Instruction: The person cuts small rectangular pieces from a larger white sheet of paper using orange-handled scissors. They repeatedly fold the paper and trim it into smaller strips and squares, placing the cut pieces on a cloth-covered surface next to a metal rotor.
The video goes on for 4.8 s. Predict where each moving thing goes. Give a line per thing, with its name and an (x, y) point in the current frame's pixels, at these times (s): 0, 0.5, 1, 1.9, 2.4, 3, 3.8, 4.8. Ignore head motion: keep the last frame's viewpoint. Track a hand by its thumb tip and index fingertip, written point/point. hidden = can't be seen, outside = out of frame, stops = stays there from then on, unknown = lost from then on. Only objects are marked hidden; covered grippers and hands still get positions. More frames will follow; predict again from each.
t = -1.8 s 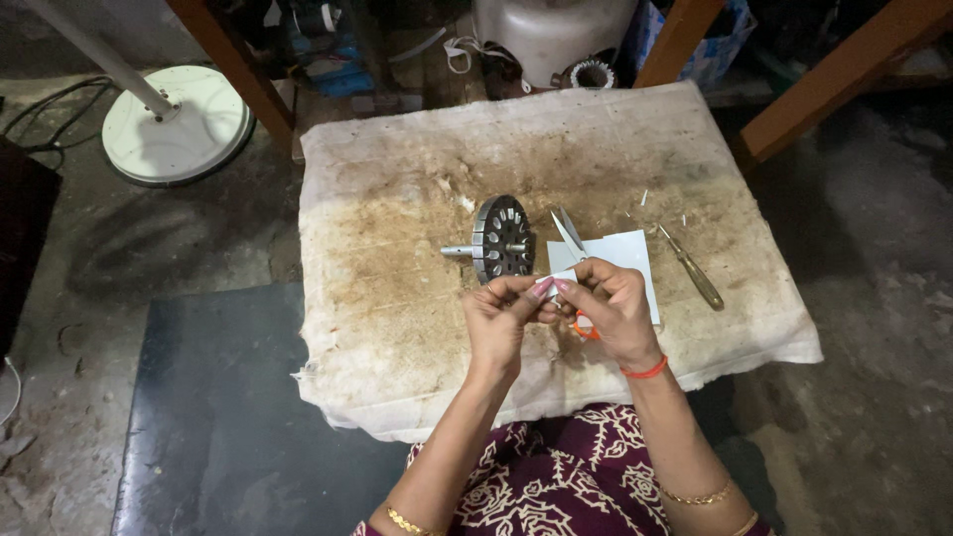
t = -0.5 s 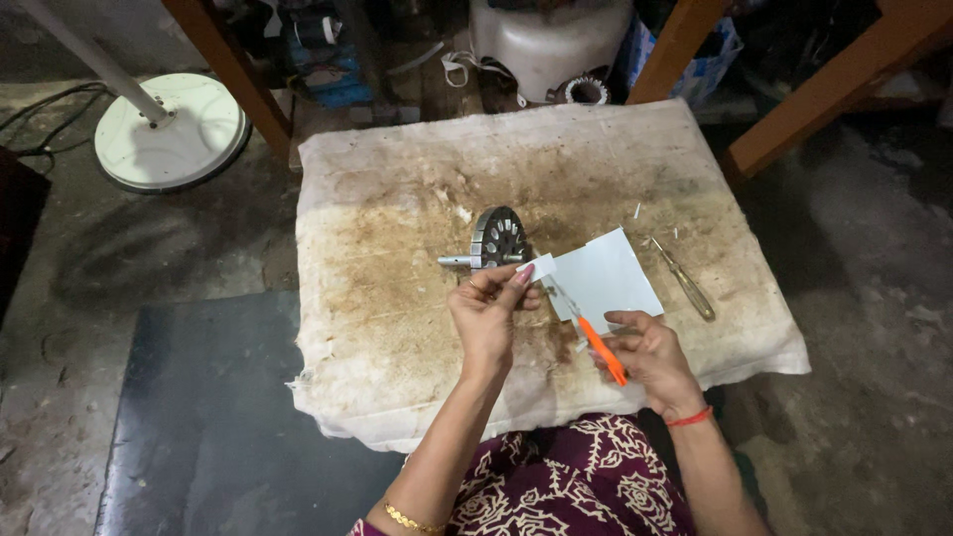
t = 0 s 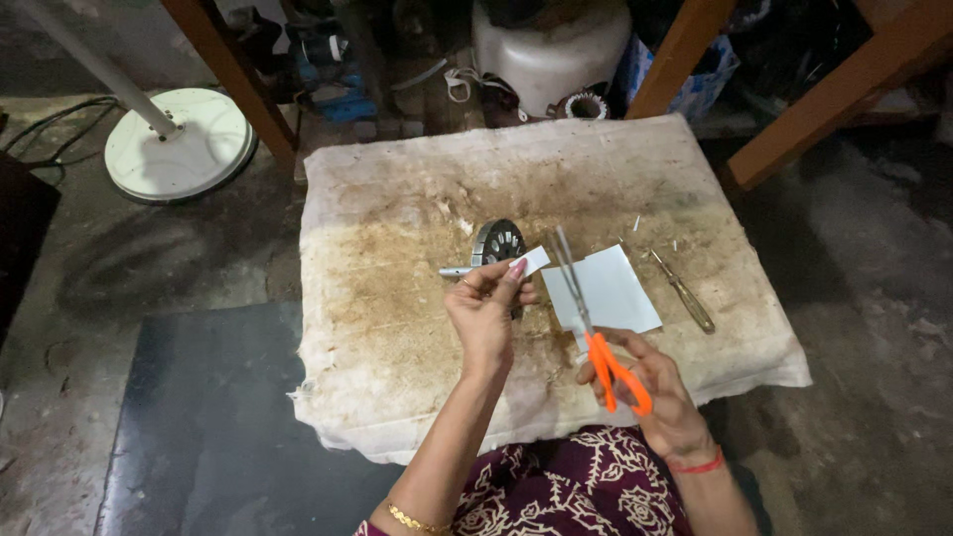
orange-handled scissors: (590, 331) (588, 312) (589, 307) (587, 306) (590, 305) (656, 266) (649, 274) (649, 274)
small white paper rectangle: (527, 262) (552, 258) (556, 255) (558, 251) (560, 251) (552, 293) (551, 333) (570, 242)
small white paper piece: (538, 258) (562, 256) (566, 252) (565, 248) (568, 249) (572, 287) (577, 329) (564, 244)
tiny white paper square: hidden hidden hidden hidden (584, 245) (601, 230) stops
left hand: (518, 267)/(518, 264) (543, 259)/(543, 257) (547, 256)/(550, 254) (547, 251)/(548, 250) (552, 250)/(553, 247) (546, 295)/(545, 281) (554, 342)/(551, 324) (553, 344)/(556, 323)
right hand: (616, 384)/(593, 337) (618, 359)/(590, 329) (618, 353)/(593, 325) (616, 352)/(594, 326) (610, 349)/(593, 323) (644, 299)/(663, 276) (574, 334)/(590, 322) (572, 239)/(577, 232)

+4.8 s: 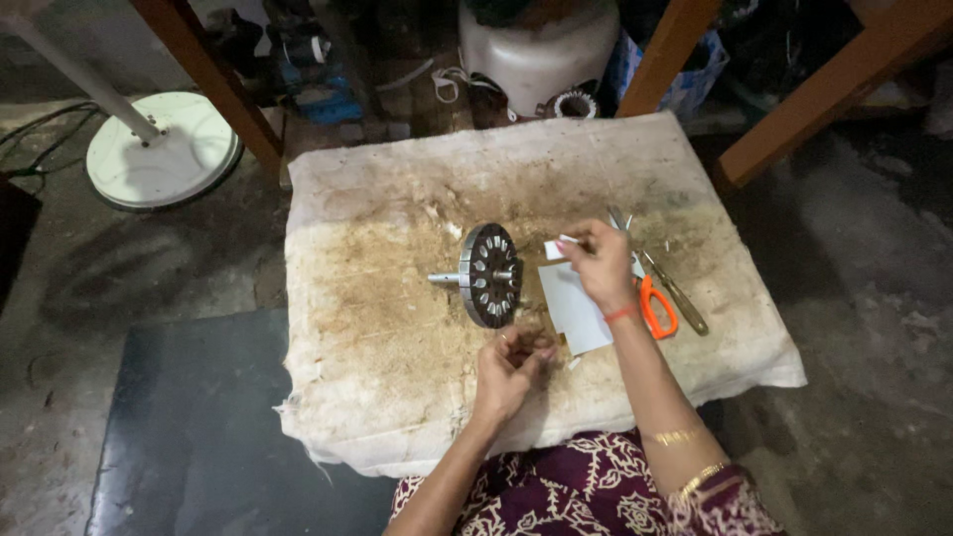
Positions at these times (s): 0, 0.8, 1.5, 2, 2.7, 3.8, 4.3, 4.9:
large white paper sheet: (579, 304) (579, 304) (579, 304) (579, 304) (579, 304) (593, 306) (618, 302) (614, 311)
small white paper rectangle: (560, 249) (567, 232) (610, 228) (593, 230) (562, 324) (563, 333) (542, 322) (553, 327)
left hand: (543, 354)/(545, 332) (546, 348)/(544, 331) (545, 347)/(545, 336) (543, 348)/(544, 334) (546, 320)/(557, 325) (553, 327)/(554, 330) (540, 316)/(540, 318) (550, 322)/(551, 319)
right hand: (562, 246)/(566, 238) (565, 226)/(569, 227) (619, 223)/(617, 224) (590, 226)/(598, 225) (566, 323)/(563, 313) (572, 334)/(571, 319) (572, 367)/(560, 381) (572, 327)/(575, 307)

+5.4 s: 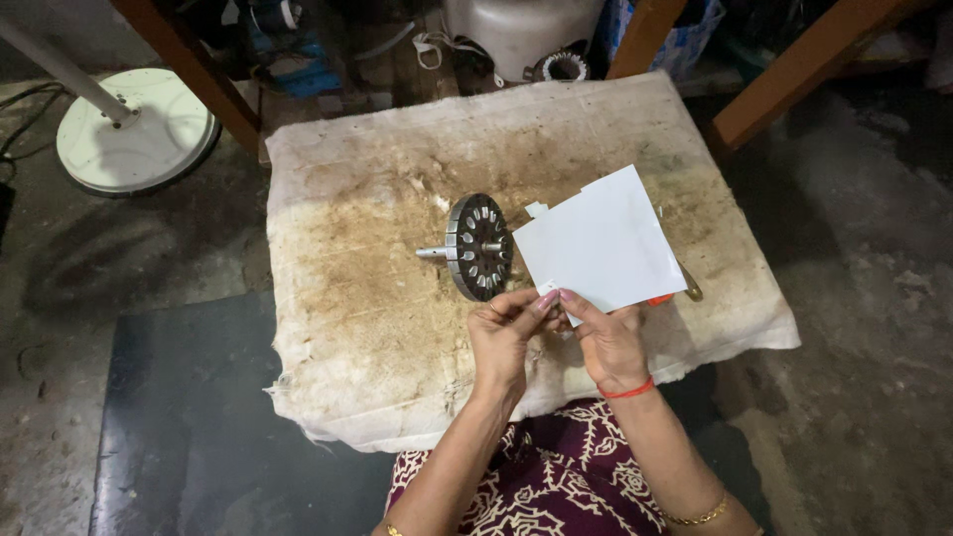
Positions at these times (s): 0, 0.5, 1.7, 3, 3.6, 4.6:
orange-handled scissors: (658, 299) (658, 299) (658, 299) (635, 318) (608, 369) (613, 361)
large white paper sheet: (600, 244) (598, 245) (591, 242) (566, 218) (558, 208) (556, 196)
small white paper rectangle: (548, 292) (546, 292) (540, 286) (521, 264) (514, 257) (507, 251)
left hand: (545, 299)/(546, 292) (541, 298)/(543, 289) (537, 290)/(537, 286) (519, 265)/(516, 263) (513, 259)/(512, 257) (505, 254)/(502, 249)
right hand: (568, 297)/(572, 276) (565, 296)/(574, 274) (566, 304)/(559, 289) (645, 347)/(640, 314) (683, 427)/(623, 367) (683, 417)/(642, 415)

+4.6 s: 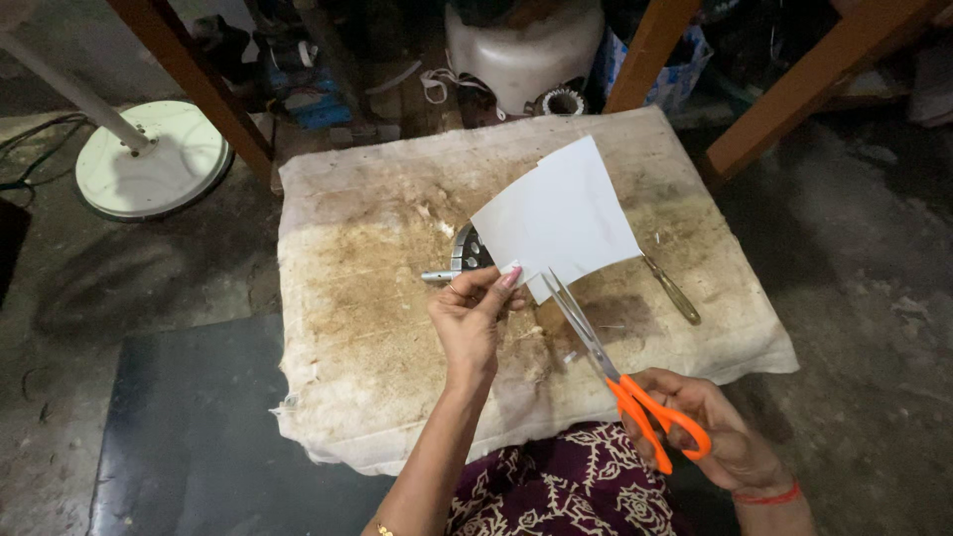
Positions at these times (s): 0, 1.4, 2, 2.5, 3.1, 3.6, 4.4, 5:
orange-handled scissors: (614, 378) (595, 356) stops
large white paper sheet: (557, 219) (601, 228) (600, 229) (602, 232) (602, 238) (605, 243) (606, 256) (604, 263)
small white paper rectangle: (511, 272) (546, 286) (544, 284) (546, 286) (548, 288) (552, 293) (547, 288) hidden
left hand: (509, 275)/(506, 271) (536, 286)/(538, 282) (536, 287)/(536, 280) (536, 287)/(535, 283) (539, 291)/(538, 285) (542, 295)/(541, 288) (546, 286)/(545, 286) (550, 290)/(548, 289)
right hand: (684, 435)/(644, 434) (653, 420)/(608, 393) (644, 412)/(600, 378) (637, 417)/(600, 376) (634, 412)/(595, 373) (629, 411)/(594, 364) stops

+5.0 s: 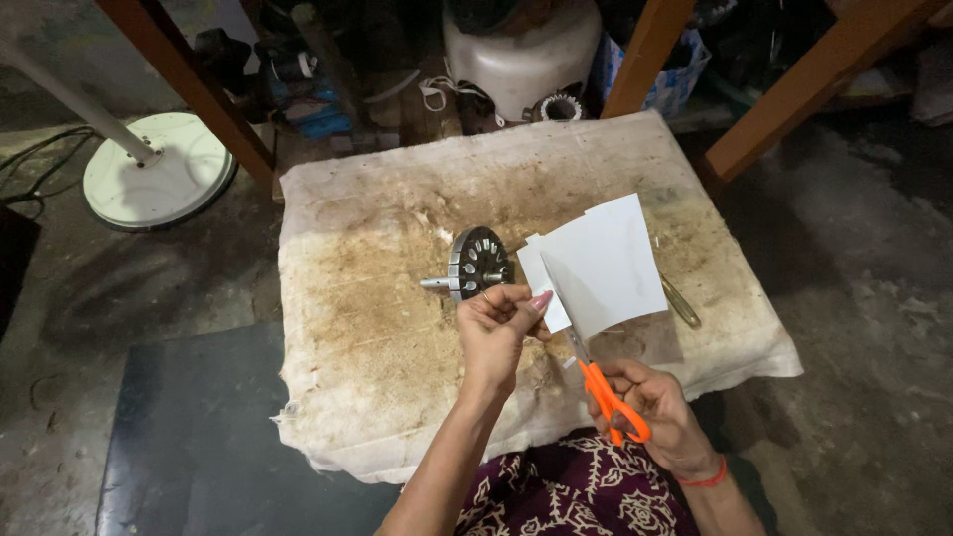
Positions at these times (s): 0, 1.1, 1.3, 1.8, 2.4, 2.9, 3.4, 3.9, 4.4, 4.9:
orange-handled scissors: (587, 360) (579, 358) (579, 358) (576, 354) (573, 349) (569, 351) (581, 341) (635, 288) (626, 298) (626, 298)
large white paper sheet: (597, 268) (596, 266) (587, 269) (587, 271) (594, 281) (581, 288) (586, 305) (586, 305) (574, 309) (576, 302)
long white paper strip: hidden (539, 291) (540, 291) (543, 292) (546, 298) (544, 301) (542, 307) (529, 325) (527, 328) (532, 306)
left hand: (543, 296)/(542, 295) (534, 289)/(535, 284) (535, 288)/(535, 285) (535, 288)/(536, 286) (542, 297)/(543, 294) (541, 302)/(541, 297) (535, 306)/(535, 303) (522, 339)/(526, 327) (537, 329)/(544, 308) (530, 308)/(538, 302)
right hand: (616, 416)/(589, 372) (613, 411)/(593, 367) (615, 411)/(592, 366) (610, 412)/(586, 363) (608, 406)/(584, 365) (603, 398)/(583, 371) (612, 393)/(598, 366) (639, 324)/(650, 305) (577, 326)/(606, 274) (611, 287)/(619, 289)

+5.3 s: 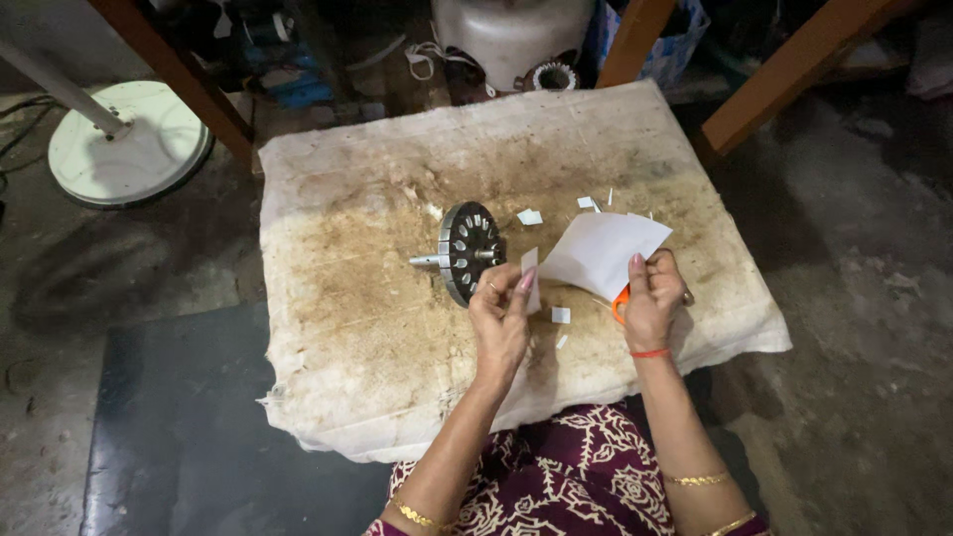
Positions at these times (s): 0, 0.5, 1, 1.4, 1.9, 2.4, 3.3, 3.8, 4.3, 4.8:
large white paper sheet: (605, 253) (579, 271) (575, 279) (574, 282) (572, 266) (580, 259) (569, 249) (572, 242) (567, 229) (576, 236)
long white paper strip: (530, 280) (522, 279) (537, 282) (538, 286) (531, 282) (543, 275) (587, 249) (586, 258) (582, 266) (566, 270)
left hand: (528, 275)/(531, 269) (516, 269)/(518, 274) (531, 275)/(530, 284) (531, 279)/(531, 285) (521, 272)/(524, 281) (544, 301)/(544, 300) (515, 289)/(518, 289) (548, 287)/(551, 302) (548, 268)/(547, 275) (553, 276)/(540, 253)
right hand: (634, 256)/(634, 264) (610, 262)/(614, 259) (606, 266)/(605, 265) (613, 266)/(613, 259) (567, 315)/(575, 276) (559, 305)/(572, 275) (589, 285)/(595, 264) (579, 292)/(584, 280) (595, 285)/(598, 281) (586, 282)/(590, 288)

